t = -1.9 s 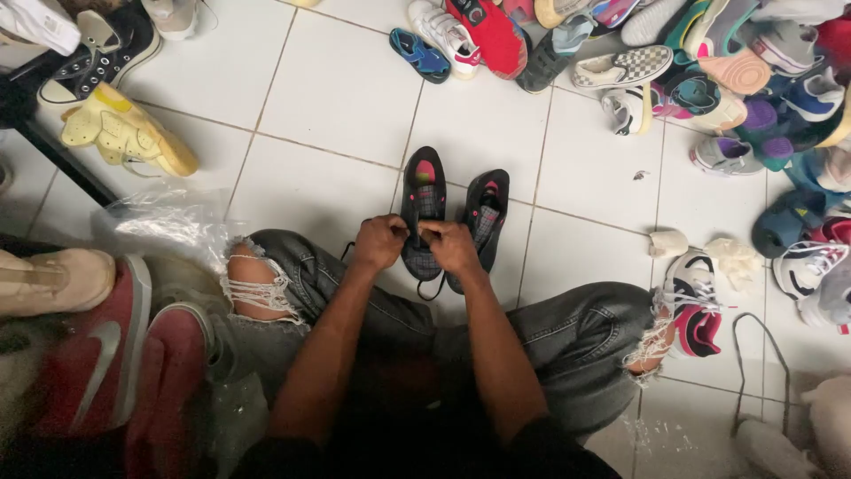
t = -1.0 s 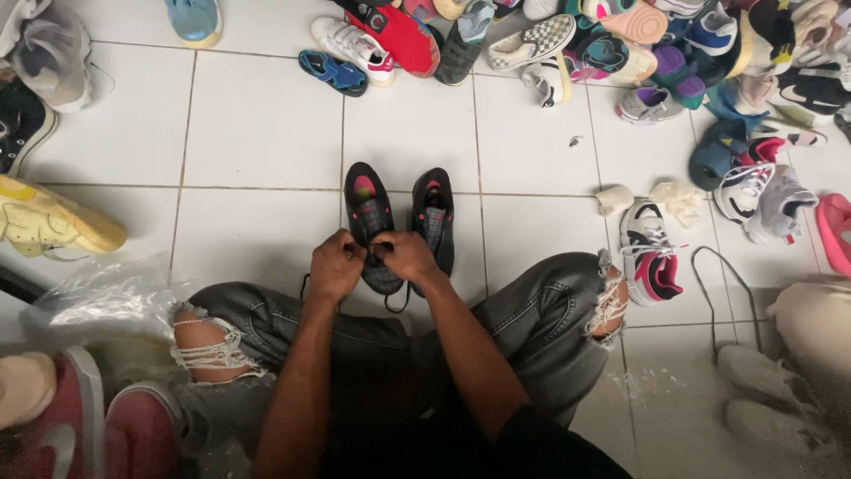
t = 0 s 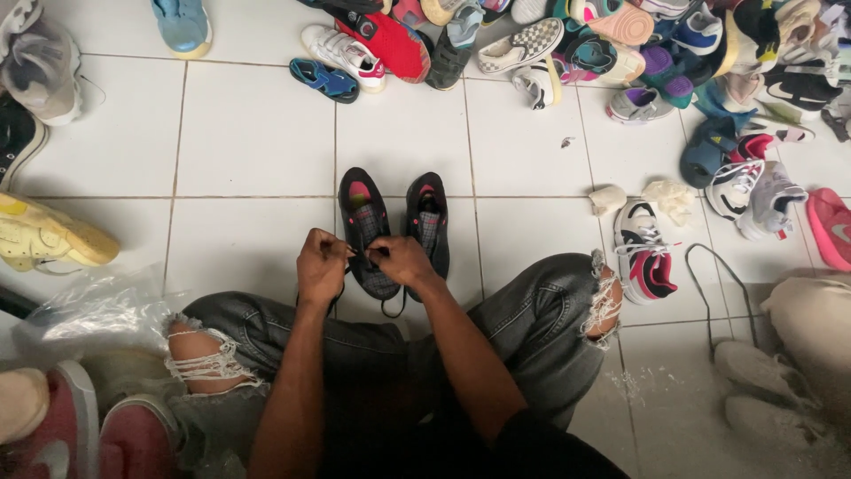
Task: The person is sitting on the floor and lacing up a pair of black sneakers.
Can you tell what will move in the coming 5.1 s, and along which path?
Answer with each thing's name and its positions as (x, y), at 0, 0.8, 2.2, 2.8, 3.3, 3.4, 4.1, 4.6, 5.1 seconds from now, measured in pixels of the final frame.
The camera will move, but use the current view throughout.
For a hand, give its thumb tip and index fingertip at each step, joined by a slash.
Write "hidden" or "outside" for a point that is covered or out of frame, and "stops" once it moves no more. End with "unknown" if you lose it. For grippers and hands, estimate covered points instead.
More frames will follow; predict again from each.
left hand: (339, 243)/(339, 246) (341, 237)/(339, 242) (339, 244)/(343, 250) (316, 232)/(319, 237) (354, 260)/(347, 259) (351, 257)/(348, 258) (328, 242)/(336, 252) (316, 239)/(321, 250) (327, 242)/(328, 244)
right hand: (366, 252)/(365, 248) (370, 254)/(375, 262) (378, 253)/(381, 257) (376, 247)/(378, 251) (378, 240)/(377, 253) (376, 234)/(376, 246) (381, 232)/(381, 245) (390, 215)/(382, 229) (390, 222)/(381, 226)

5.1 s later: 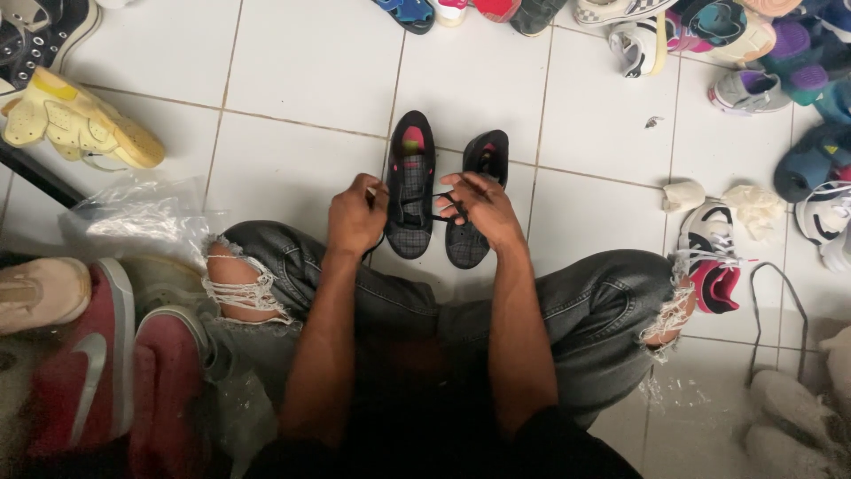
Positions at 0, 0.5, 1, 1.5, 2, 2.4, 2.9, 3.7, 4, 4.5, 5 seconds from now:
left hand: (379, 189)/(379, 191) (385, 202)/(385, 204) (385, 198)/(386, 203) (384, 196)/(383, 204) (373, 188)/(381, 201) (363, 182)/(369, 193) (396, 196)/(383, 201) (386, 193)/(390, 204) (380, 193)/(384, 204) (360, 185)/(364, 195) (364, 183)/(361, 179)
right hand: (454, 180)/(441, 182) (445, 194)/(444, 197) (445, 187)/(440, 199) (431, 204)/(431, 206) (426, 203)/(425, 210) (431, 200)/(426, 204) (429, 198)/(424, 196) (433, 201)/(423, 200) (415, 204)/(431, 201) stops

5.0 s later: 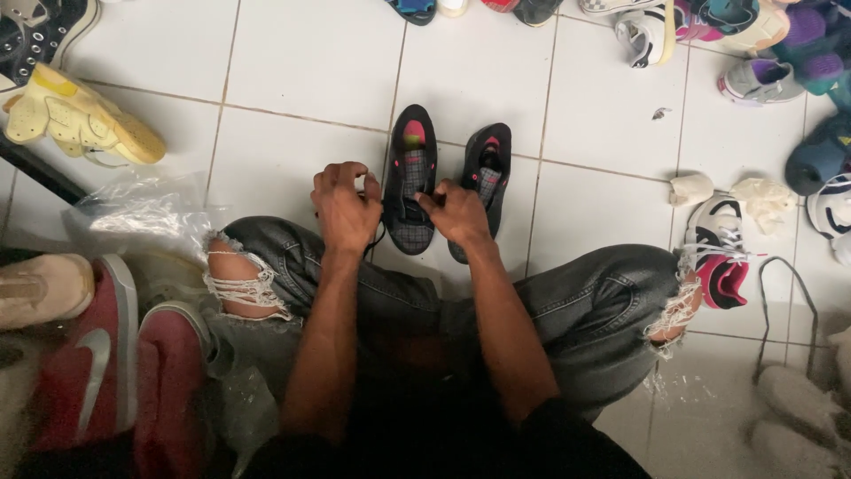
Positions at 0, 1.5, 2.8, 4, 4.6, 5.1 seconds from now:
black shoelace: (402, 208) (411, 206) (425, 198) (421, 209) stops
left hand: (366, 178)/(363, 174) (423, 201)/(428, 182) (415, 197)/(419, 199) (405, 194)/(407, 200) (427, 207)/(426, 201) (404, 195)/(412, 189)
right hand: (418, 198)/(434, 197) (436, 191)/(427, 187) (472, 163)/(472, 134) (442, 197)/(441, 193) stops

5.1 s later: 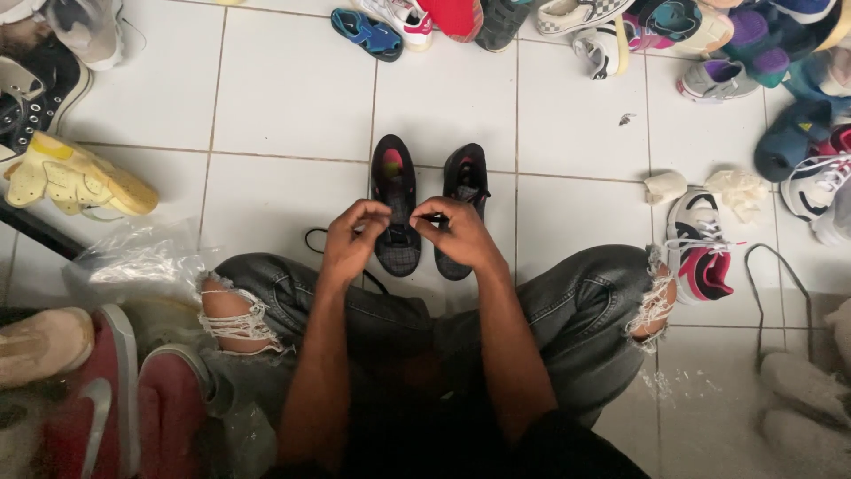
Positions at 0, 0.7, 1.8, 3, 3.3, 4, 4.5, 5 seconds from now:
left hand: (382, 220)/(389, 213) (402, 224)/(403, 214) (380, 217)/(385, 214) (396, 217)/(397, 209) (400, 217)/(405, 205) (396, 214)/(398, 204) (392, 213)/(396, 206) (393, 228)/(401, 220)

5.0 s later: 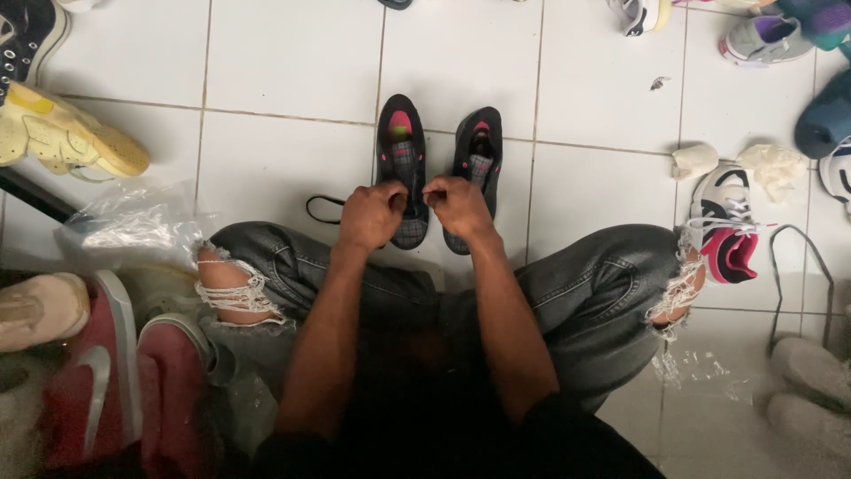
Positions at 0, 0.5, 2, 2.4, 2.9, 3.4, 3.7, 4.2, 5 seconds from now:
left hand: (400, 199)/(408, 191) (399, 194)/(408, 187) (407, 194)/(408, 188) (402, 198)/(399, 196) (399, 200)/(396, 203) (399, 198)/(398, 201) (399, 198)/(400, 202) (396, 187)/(395, 194) (389, 187)/(395, 185)
right hand: (428, 194)/(423, 188) (426, 196)/(423, 188) (438, 190)/(434, 187) (446, 173)/(442, 174) (493, 144)/(487, 148) (421, 198)/(425, 190) (419, 201)/(424, 195) (436, 168)/(433, 174) (427, 193)/(430, 192)

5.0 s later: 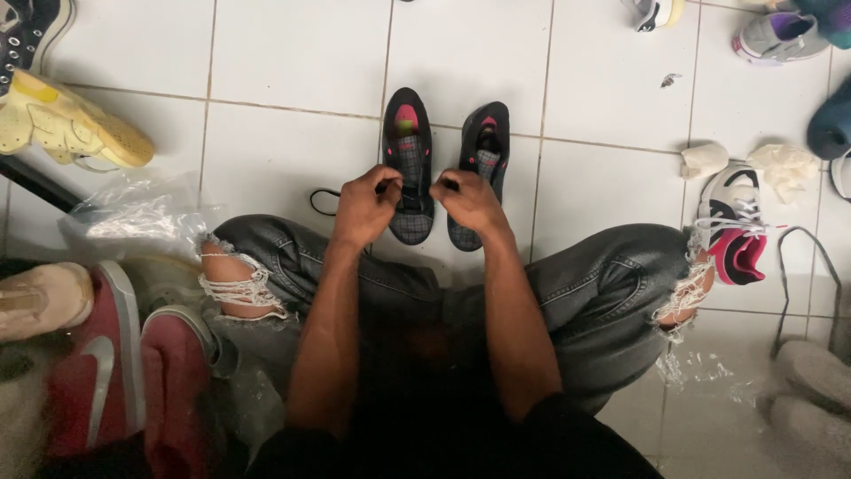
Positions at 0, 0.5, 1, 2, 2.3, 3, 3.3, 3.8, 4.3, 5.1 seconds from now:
left hand: (395, 181)/(400, 178) (395, 180)/(400, 176) (393, 185)/(399, 180) (386, 196)/(383, 187) (396, 194)/(387, 190) (381, 189)/(382, 189) (383, 190)/(380, 187) (422, 195)/(424, 185) (421, 184)/(421, 173) (393, 163)/(395, 158)
right hand: (433, 187)/(436, 187) (446, 167)/(439, 176) (443, 173)/(454, 165) (447, 173)/(450, 171) (432, 185)/(438, 171) (438, 186)/(434, 183) (437, 185)/(437, 184) (424, 176)/(421, 187) (432, 193)/(425, 187) (444, 199)/(437, 196)

